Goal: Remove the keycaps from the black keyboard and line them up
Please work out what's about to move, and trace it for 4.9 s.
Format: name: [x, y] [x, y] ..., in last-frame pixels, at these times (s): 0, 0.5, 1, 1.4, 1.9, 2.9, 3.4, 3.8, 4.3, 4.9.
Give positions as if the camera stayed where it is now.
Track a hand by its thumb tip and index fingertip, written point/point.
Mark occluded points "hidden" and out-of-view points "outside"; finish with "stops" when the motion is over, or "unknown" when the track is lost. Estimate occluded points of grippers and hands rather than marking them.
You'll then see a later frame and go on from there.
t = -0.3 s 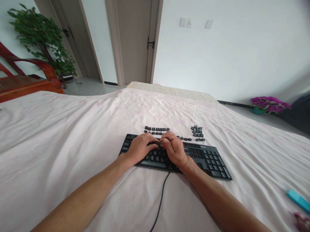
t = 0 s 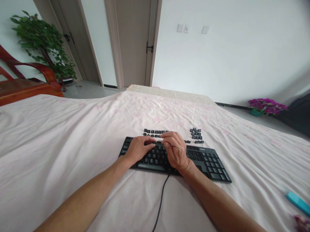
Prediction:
wire keycap puller: [170, 145] [161, 140] hidden hidden hidden hidden hidden hidden hidden hidden
black keycap: [158, 143] [155, 142] [173, 133] [170, 133] [171, 133] [169, 133] [168, 133] [167, 133] [167, 133] hidden
left hand: [154, 145]/[157, 142] [155, 145]/[155, 135] [153, 145]/[157, 138] [153, 145]/[157, 139] [153, 145]/[157, 140] stops
right hand: [166, 143]/[161, 144] [158, 142]/[158, 142] [176, 132]/[175, 132] [174, 133]/[173, 133] [172, 130]/[171, 130] [166, 130]/[166, 130] [168, 132]/[168, 131] [169, 132]/[168, 131] stops

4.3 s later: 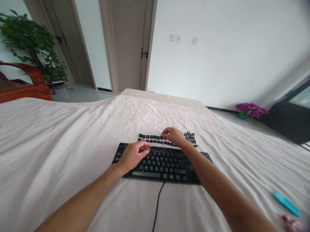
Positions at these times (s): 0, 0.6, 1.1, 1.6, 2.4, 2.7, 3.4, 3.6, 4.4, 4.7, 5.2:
wire keycap puller: hidden hidden hidden hidden hidden [171, 130] [166, 146] [167, 145] [163, 149] [167, 151] [157, 148]
left hand: [148, 151]/[152, 147] [148, 151]/[152, 147] [148, 151]/[152, 147] [148, 151]/[152, 147] [148, 151]/[152, 148] [148, 151]/[152, 148] [151, 156]/[155, 150] [152, 155]/[156, 149] [156, 155]/[157, 153] [155, 154]/[156, 151] [152, 151]/[151, 136]
right hand: [163, 136]/[163, 135] [162, 134]/[163, 135] [162, 138]/[163, 137] [163, 135]/[164, 135] [166, 138]/[166, 138] [169, 129]/[170, 134] [167, 145]/[165, 145] [164, 142]/[160, 146] [161, 148]/[158, 155] [163, 149]/[157, 152] [157, 147]/[155, 147]

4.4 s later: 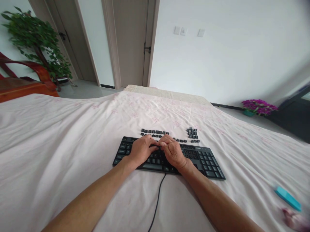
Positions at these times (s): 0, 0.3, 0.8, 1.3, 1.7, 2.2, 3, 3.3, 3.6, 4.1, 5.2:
wire keycap puller: [165, 142] [169, 144] [159, 141] hidden hidden hidden [169, 139] [170, 139] [167, 139] [170, 145] [166, 140]
black keycap: hidden hidden [155, 142] [171, 132] [172, 134] [172, 134] hidden hidden hidden [173, 134] [173, 134]
left hand: [158, 148]/[159, 146] [157, 147]/[159, 144] [155, 144]/[154, 130] [154, 144]/[153, 130] [152, 144]/[154, 132] [153, 144]/[156, 135] [155, 147]/[159, 143] [156, 147]/[160, 144] [159, 149]/[160, 148] [164, 148]/[163, 148] [163, 146]/[160, 141]
right hand: [163, 141]/[160, 148] [165, 142]/[160, 145] [159, 141]/[158, 141] [173, 133]/[172, 133] [175, 133]/[175, 133] [175, 134]/[175, 134] [168, 139]/[168, 141] [164, 142]/[164, 144] [160, 143]/[161, 146] [165, 145]/[164, 150] [164, 142]/[164, 142]

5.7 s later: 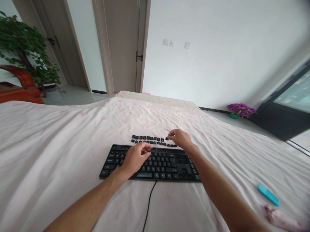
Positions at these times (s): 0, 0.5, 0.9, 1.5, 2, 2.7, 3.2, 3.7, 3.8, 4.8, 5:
wire keycap puller: [169, 131] [167, 136] [165, 140] [161, 147] [160, 145] [164, 150] [167, 148] [158, 147] [158, 147] [180, 134] [180, 133]
black keycap: hidden hidden hidden hidden hidden hidden hidden [153, 149] [153, 150] [171, 138] [171, 139]
left hand: [149, 153]/[152, 149] [149, 153]/[152, 150] [149, 154]/[152, 150] [149, 154]/[152, 150] [150, 156]/[154, 151] [158, 154]/[157, 154] [152, 151]/[153, 142] [152, 151]/[152, 139] [152, 151]/[152, 139] [150, 150]/[153, 141] [151, 150]/[153, 142]
right hand: [170, 137]/[170, 138] [169, 139]/[168, 139] [169, 136]/[169, 137] [161, 145]/[161, 148] [155, 148]/[156, 151] [160, 149]/[158, 154] [163, 146]/[160, 148] [156, 149]/[156, 150] [156, 150]/[156, 149] [174, 138]/[174, 138] [174, 138]/[174, 138]

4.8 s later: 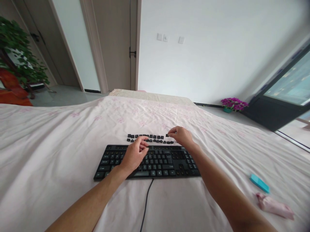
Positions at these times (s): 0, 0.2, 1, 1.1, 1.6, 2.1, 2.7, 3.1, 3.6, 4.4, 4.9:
wire keycap puller: [175, 130] [176, 130] hidden hidden hidden [174, 132] [184, 129] [162, 144] [160, 143] [168, 152] [159, 148]
left hand: [146, 148]/[149, 139] [146, 148]/[149, 140] [147, 148]/[148, 139] [147, 148]/[148, 139] [146, 147]/[148, 139] [146, 148]/[149, 140] [146, 149]/[149, 141] [147, 153]/[151, 143] [153, 156]/[155, 150] [152, 151]/[155, 146] [155, 151]/[152, 139]
right hand: [170, 135]/[170, 135] [170, 135]/[170, 135] [168, 137]/[168, 136] [169, 137]/[168, 136] [168, 137]/[168, 137] [169, 136]/[168, 136] [181, 124]/[175, 132] [161, 140]/[159, 143] [156, 146]/[156, 151] [164, 149]/[159, 151] [156, 149]/[155, 149]

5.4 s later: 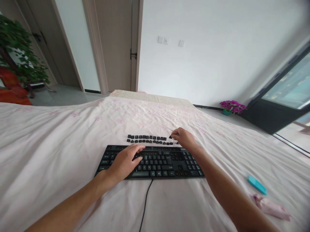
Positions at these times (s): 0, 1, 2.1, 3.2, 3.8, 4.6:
wire keycap puller: [177, 133] [177, 130] [164, 145] [175, 147] [171, 138] [177, 134]
black keycap: hidden hidden hidden [165, 143] [165, 140] [171, 139]
left hand: [140, 158]/[146, 148] [139, 158]/[144, 156] [159, 156]/[157, 153] [156, 151]/[157, 148] [157, 152]/[156, 140] [154, 151]/[157, 142]
right hand: [173, 135]/[173, 136] [173, 129]/[171, 133] [159, 147]/[160, 152] [169, 144]/[165, 147] [167, 139]/[166, 140] [173, 137]/[173, 137]

